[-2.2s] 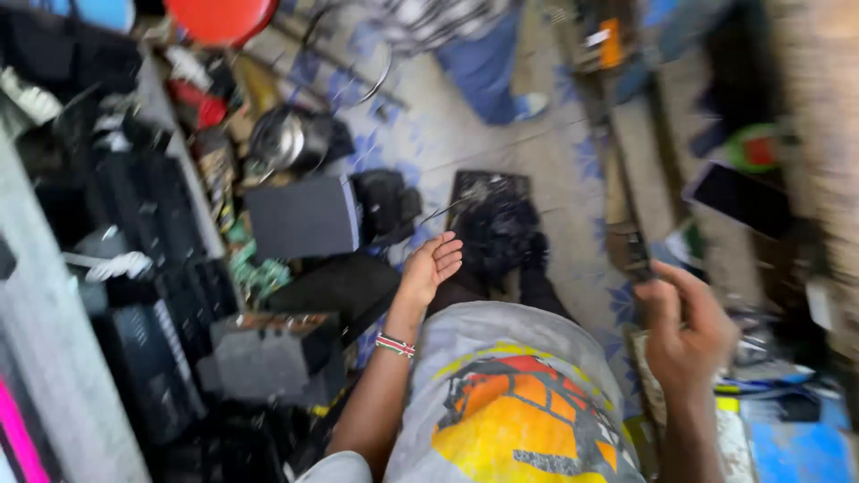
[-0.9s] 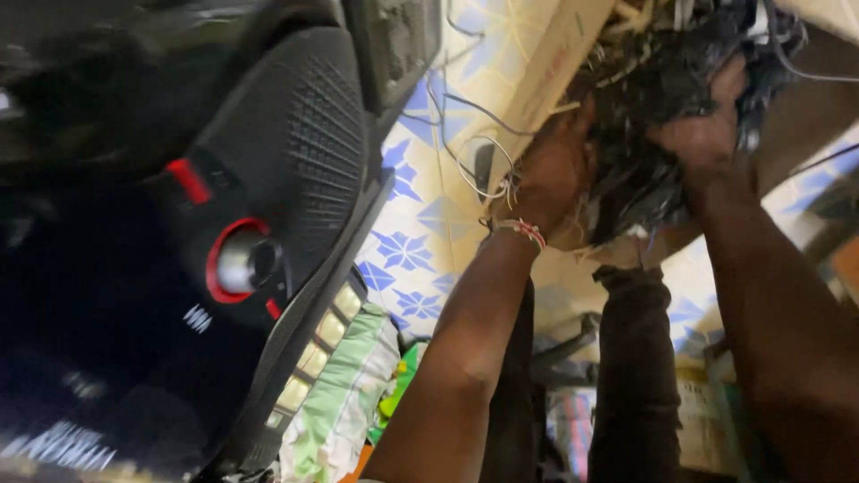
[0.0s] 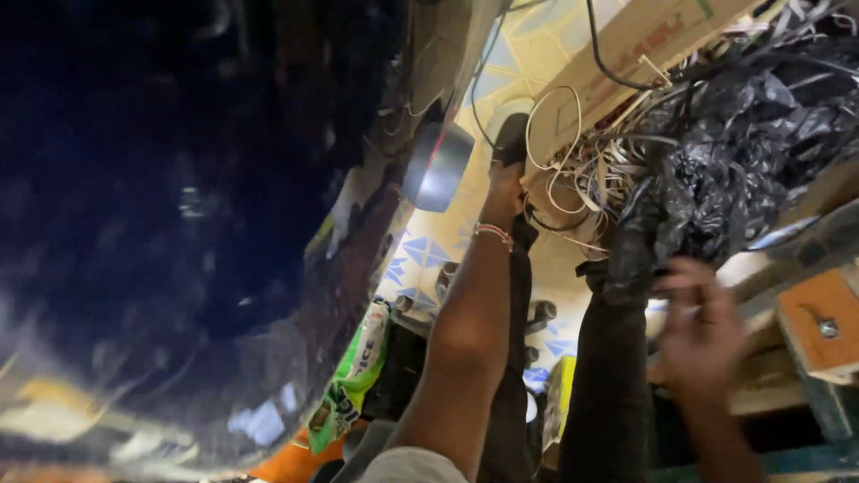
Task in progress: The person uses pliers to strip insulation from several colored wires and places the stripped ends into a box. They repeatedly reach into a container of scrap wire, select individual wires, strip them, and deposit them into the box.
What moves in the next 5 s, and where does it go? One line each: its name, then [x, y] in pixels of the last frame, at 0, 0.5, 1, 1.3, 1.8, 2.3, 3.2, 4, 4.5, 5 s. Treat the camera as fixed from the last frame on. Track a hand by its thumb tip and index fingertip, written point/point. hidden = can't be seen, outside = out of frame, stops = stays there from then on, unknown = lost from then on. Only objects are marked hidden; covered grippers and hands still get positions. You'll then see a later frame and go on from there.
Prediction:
cardboard box of scrap wires: [698, 127] [716, 140] [737, 143] [740, 146] [770, 155] [800, 239] hidden hidden hidden hidden
black plastic bag: [738, 161] [738, 161] [773, 123] [793, 137] outside outside outside outside hidden hidden
pale orange wire: hidden hidden hidden hidden [590, 249] [733, 364] hidden hidden hidden hidden
left hand: [534, 174]/[525, 157] [572, 342]/[592, 333] [640, 215]/[627, 163] [610, 183]/[639, 143] [564, 254]/[562, 261] [560, 245]/[542, 216] unknown
right hand: [686, 282]/[675, 269] [567, 281]/[582, 255] [721, 132]/[722, 122] [757, 127]/[765, 140] [746, 237]/[751, 224] [766, 303]/[765, 296] outside outside outside outside

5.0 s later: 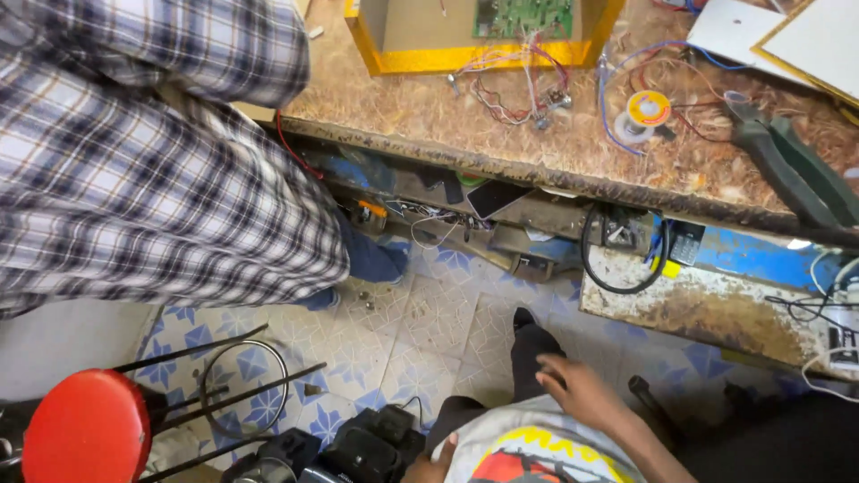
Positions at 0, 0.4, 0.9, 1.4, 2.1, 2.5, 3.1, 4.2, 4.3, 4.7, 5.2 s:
blue wire: [604, 101] [604, 101] [604, 101] [604, 101] [614, 66] outside [571, 151] [577, 213] [580, 216] [594, 205] [606, 208]
pale orange wire: hidden hidden hidden hidden hidden hidden [572, 148] [605, 190] [585, 182] [601, 175] [626, 170]
left hand: [454, 428]/[431, 465] [460, 423]/[450, 425] [464, 407]/[462, 409] [459, 374]/[466, 375] [624, 112]/[637, 107] [706, 23]/outside [535, 134]/[547, 116] [569, 184]/[569, 211] [572, 182]/[573, 205] [581, 180]/[586, 200] [612, 174]/[629, 183]
right hand: [538, 377]/[536, 360] [709, 226]/[699, 219] [634, 173]/[647, 154] [802, 156]/[808, 147] [783, 116]/[779, 112] outside [577, 172]/[578, 147] [596, 206]/[573, 193] [595, 211]/[583, 200] [610, 193]/[611, 185] [640, 174]/[625, 169]

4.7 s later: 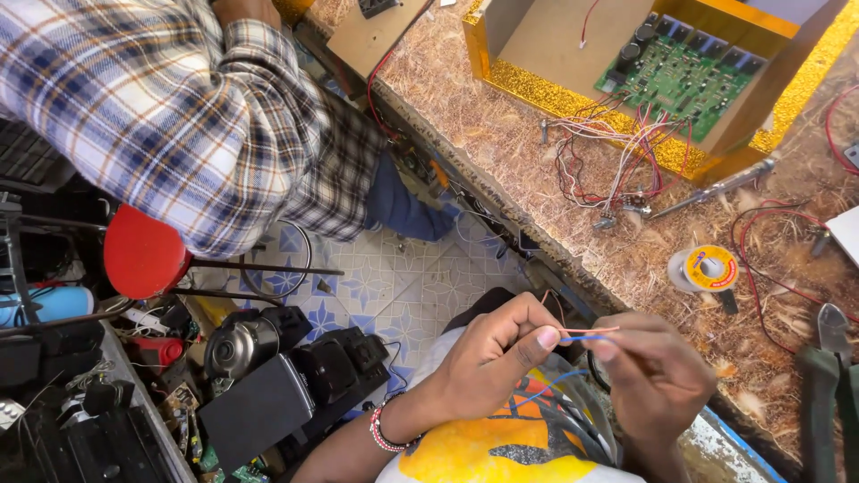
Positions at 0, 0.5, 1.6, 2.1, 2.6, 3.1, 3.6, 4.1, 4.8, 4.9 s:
green-handled cutting pliers: [829, 382] [829, 382] [829, 382] [839, 404] [855, 438] [650, 313] [681, 310] [707, 330] [744, 348] [739, 346]
blue wire: [580, 339] [588, 351] [725, 375] [536, 159] [617, 134] [637, 150] [650, 152] [699, 170] [750, 172] [751, 159]
pale orange wire: [588, 330] [611, 343] [726, 372] [488, 133] [612, 109] [633, 119] [645, 139] [697, 156] [753, 156] [752, 147]
left hand: [553, 335]/[557, 346] [577, 353]/[600, 361] [603, 368]/[623, 395] [525, 231]/[554, 228] [601, 199]/[631, 203] [633, 212]/[660, 213] [639, 232]/[667, 230] [682, 254]/[713, 254] [735, 261]/[776, 264] [740, 259]/[782, 262]
right hand: [593, 345]/[600, 338] [630, 348]/[621, 334] unknown

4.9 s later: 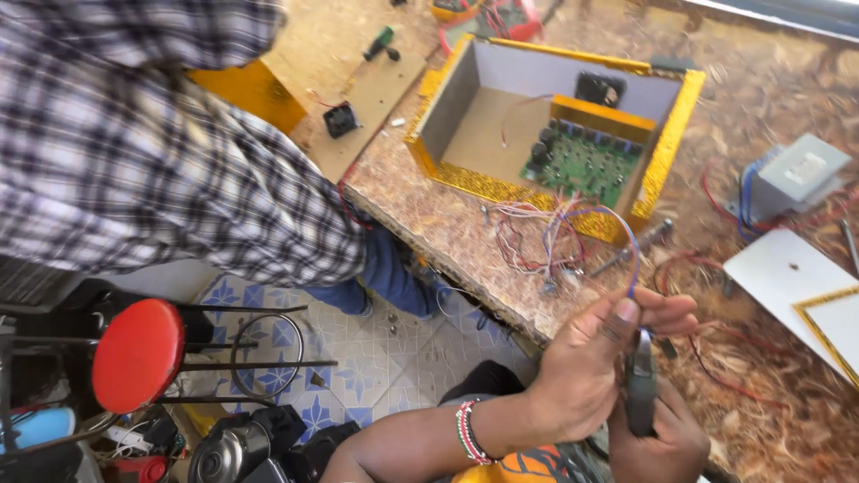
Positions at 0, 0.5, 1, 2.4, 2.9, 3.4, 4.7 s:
green-handled cutting pliers: [640, 382] [668, 381] [690, 370] [701, 364] [696, 369] [588, 406] [353, 442]
blue wire: [624, 228] [687, 219] [669, 219] [671, 216] [669, 221] [562, 308] [510, 367]
pale orange wire: [616, 220] [682, 214] [667, 214] [667, 212] [665, 216] [517, 288] hidden
left hand: [630, 308]/[663, 307] [699, 287]/[727, 289] [678, 288]/[707, 288] [682, 291]/[714, 291] [676, 301]/[711, 299] [576, 328]/[601, 320] [488, 377]/[506, 385]
right hand: [616, 382]/[621, 379] [634, 390]/[651, 431] [622, 397]/[626, 434] [628, 386]/[642, 379] [641, 388]/[647, 388] [584, 420]/[567, 428] [541, 388]/[546, 379]

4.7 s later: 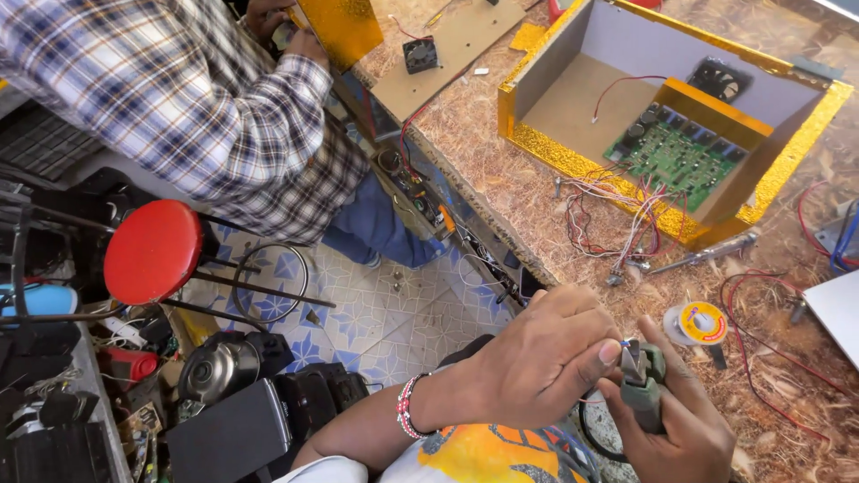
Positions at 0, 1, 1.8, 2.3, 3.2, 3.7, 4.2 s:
green-handled cutting pliers: [642, 382] [658, 401] [667, 399] [669, 398] [677, 410] [642, 408] [661, 392]
blue wire: [623, 346] [647, 362] [654, 377] hidden hidden hidden hidden
pale orange wire: hidden [588, 463] [625, 413] [649, 382] [659, 400] [659, 376] [659, 354]
left hand: [609, 350]/[600, 364] [631, 367]/[604, 384] [637, 373]/[612, 402] [631, 371]/[600, 415] [639, 395]/[610, 417] [648, 358]/[602, 381] [649, 340]/[610, 369]
right hand: [608, 375]/[614, 367] [625, 393]/[629, 385] [640, 373]/[656, 392] [650, 375]/[659, 398] [667, 381]/[659, 398] [609, 390]/[624, 426] [611, 390]/[617, 394]

